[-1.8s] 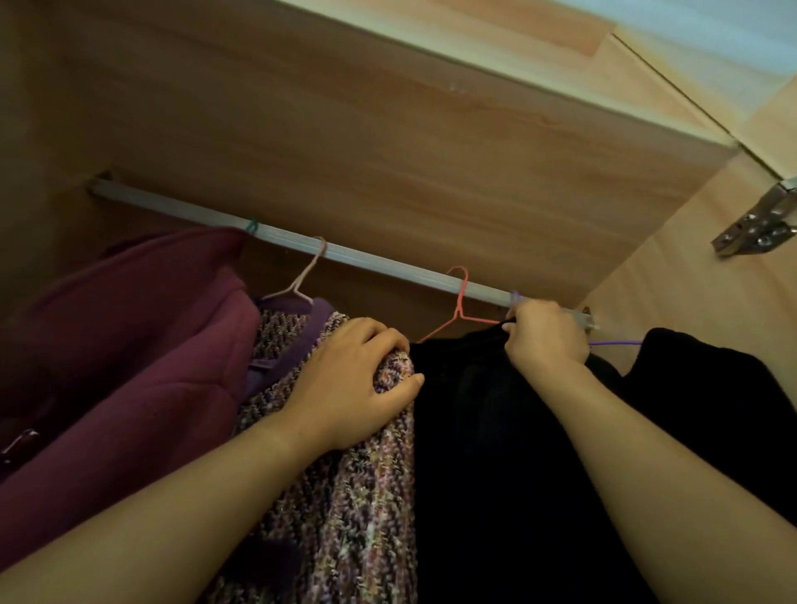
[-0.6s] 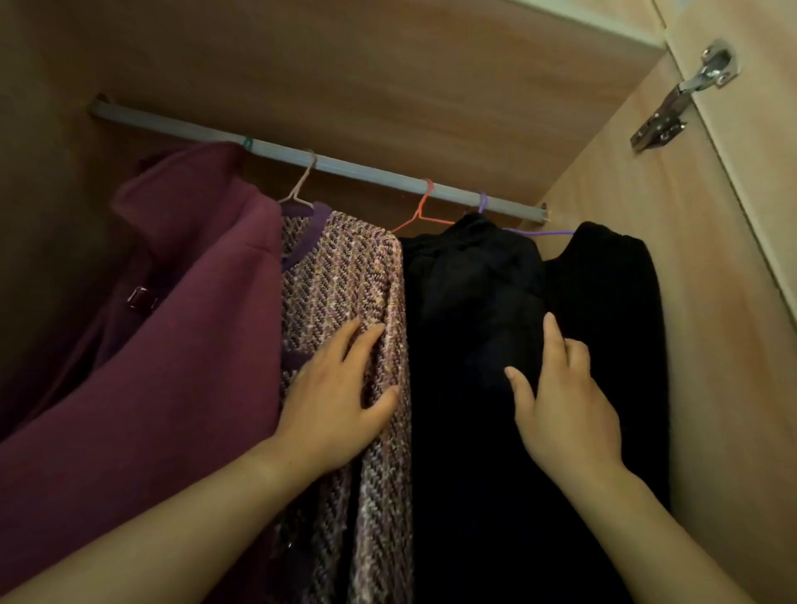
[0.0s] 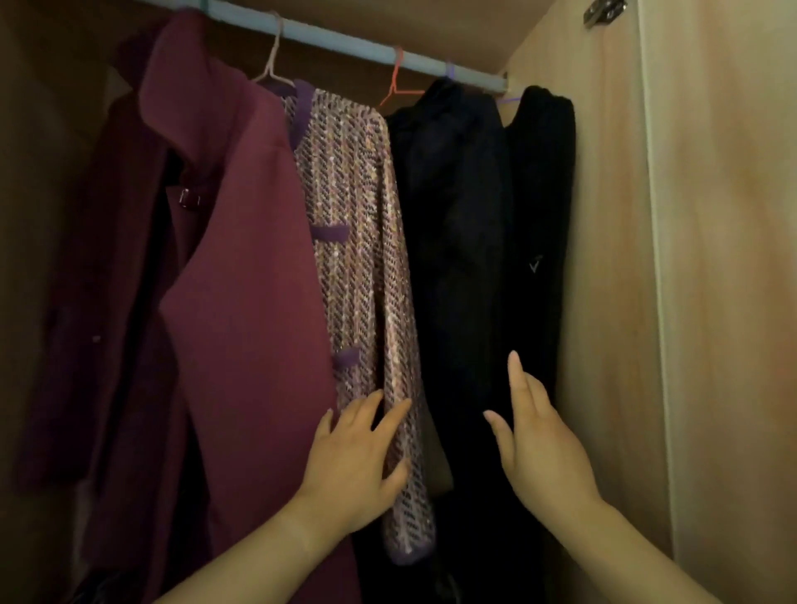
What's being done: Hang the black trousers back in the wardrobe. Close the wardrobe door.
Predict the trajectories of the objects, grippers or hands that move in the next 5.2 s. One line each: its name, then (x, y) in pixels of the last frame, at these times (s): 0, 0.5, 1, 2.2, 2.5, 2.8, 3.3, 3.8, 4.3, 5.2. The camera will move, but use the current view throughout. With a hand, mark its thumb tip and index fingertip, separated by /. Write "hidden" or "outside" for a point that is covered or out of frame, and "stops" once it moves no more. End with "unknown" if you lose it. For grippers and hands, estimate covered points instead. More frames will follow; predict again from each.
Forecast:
black trousers: (496, 305) (496, 305) (496, 305) (534, 494) (541, 510) (587, 538) (531, 511) stops
left hand: (408, 462)/(402, 404) outside outside outside outside outside unknown
right hand: (482, 416)/(514, 352) outside/(578, 599) (535, 590)/(531, 516) outside outside outside unknown

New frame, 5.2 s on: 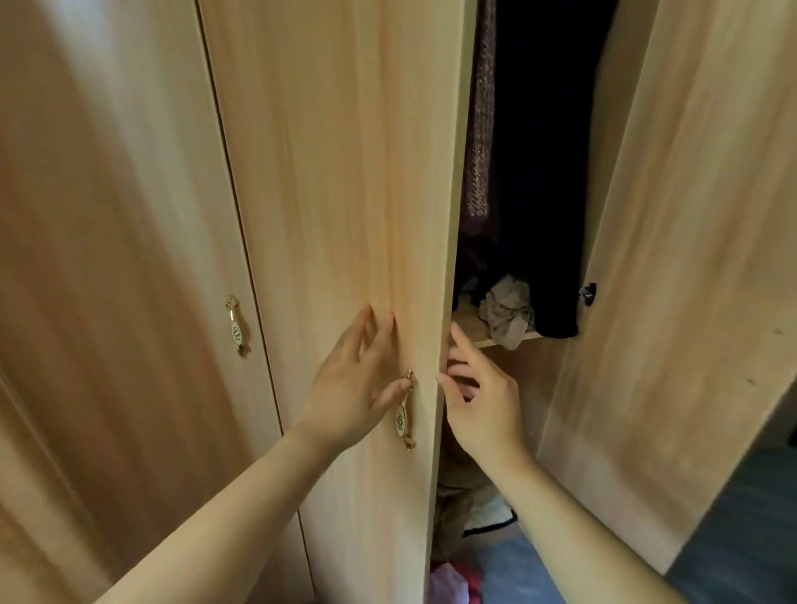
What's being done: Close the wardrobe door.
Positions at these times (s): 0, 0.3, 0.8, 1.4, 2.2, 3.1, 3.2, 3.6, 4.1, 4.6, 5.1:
light wood wardrobe door: (349, 286) (367, 264) (375, 243) (358, 231) (678, 370) stops
light wood wardrobe door: (691, 262) (691, 262) (691, 262) (691, 262) (691, 262) outside outside outside (703, 272) (574, 244) (544, 228)
left hand: (412, 379)/(387, 309) (429, 338)/(423, 292) (423, 298)/(424, 267) (410, 285)/(413, 258) (528, 332)/(531, 311) outside outside (772, 342)/(757, 282) (618, 328)/(597, 275) (501, 294)/(499, 252) (478, 271)/(480, 240)
right hand: (438, 377)/(458, 321) (471, 327)/(488, 284) (465, 287)/(478, 256) (449, 269)/(458, 245) (590, 341)/(608, 330) outside outside (750, 383)/(736, 361) (607, 360)/(603, 333) (510, 322)/(520, 289) (487, 306)/(496, 269)

